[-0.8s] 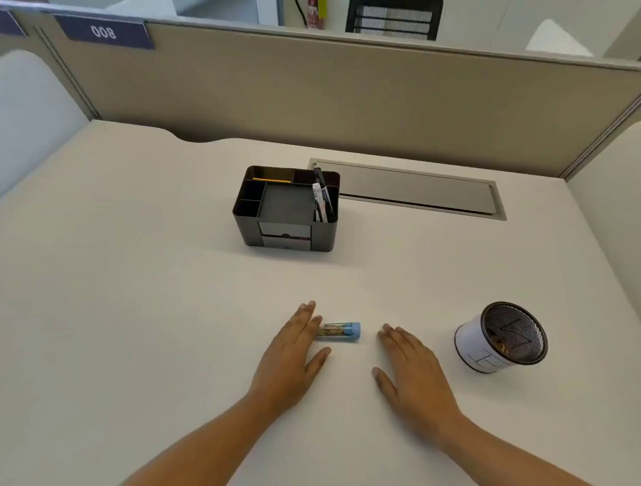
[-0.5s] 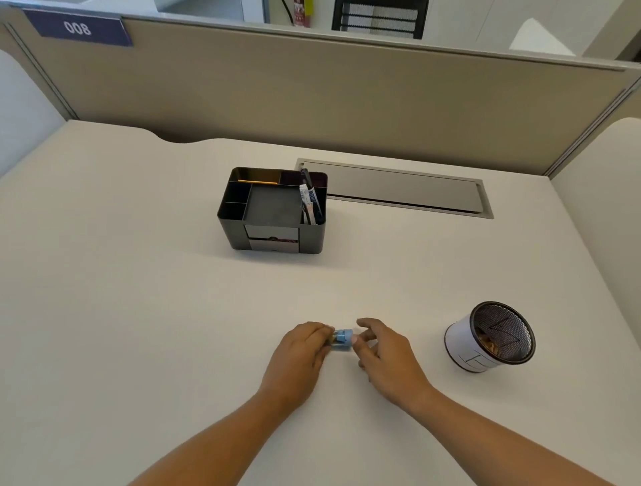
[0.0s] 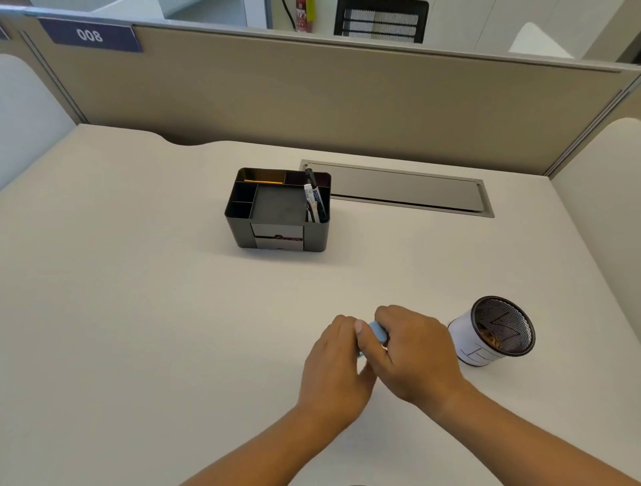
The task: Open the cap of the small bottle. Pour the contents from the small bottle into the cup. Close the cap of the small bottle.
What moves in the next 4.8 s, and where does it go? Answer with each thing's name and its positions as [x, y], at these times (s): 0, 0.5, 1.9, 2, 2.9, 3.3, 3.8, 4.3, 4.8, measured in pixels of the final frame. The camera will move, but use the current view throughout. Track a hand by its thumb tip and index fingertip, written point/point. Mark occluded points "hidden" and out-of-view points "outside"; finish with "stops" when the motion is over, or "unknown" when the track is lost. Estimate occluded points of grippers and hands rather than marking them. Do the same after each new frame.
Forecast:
small clear blue bottle: hidden hidden [502, 318] [504, 317] [431, 358] [367, 383] [328, 377] [345, 374] [344, 377]
blue bottle cap: [379, 332] [446, 378] [481, 421] [480, 423] [483, 370] [407, 378] [369, 371] [376, 360] [381, 370]
left hand: [375, 354]/[372, 347] [432, 392]/[420, 405] [512, 324]/[502, 317] [511, 325]/[503, 321] [423, 367]/[437, 346] [366, 393]/[375, 365] [325, 384]/[340, 358] [336, 371]/[352, 379] [347, 382]/[361, 358]
right hand: [361, 322]/[390, 345] [421, 358]/[463, 378] [483, 391]/[489, 428] [484, 390]/[490, 429] [489, 390]/[487, 357] [402, 399]/[400, 367] [365, 387]/[358, 359] [378, 375]/[367, 347] [378, 385]/[372, 358]

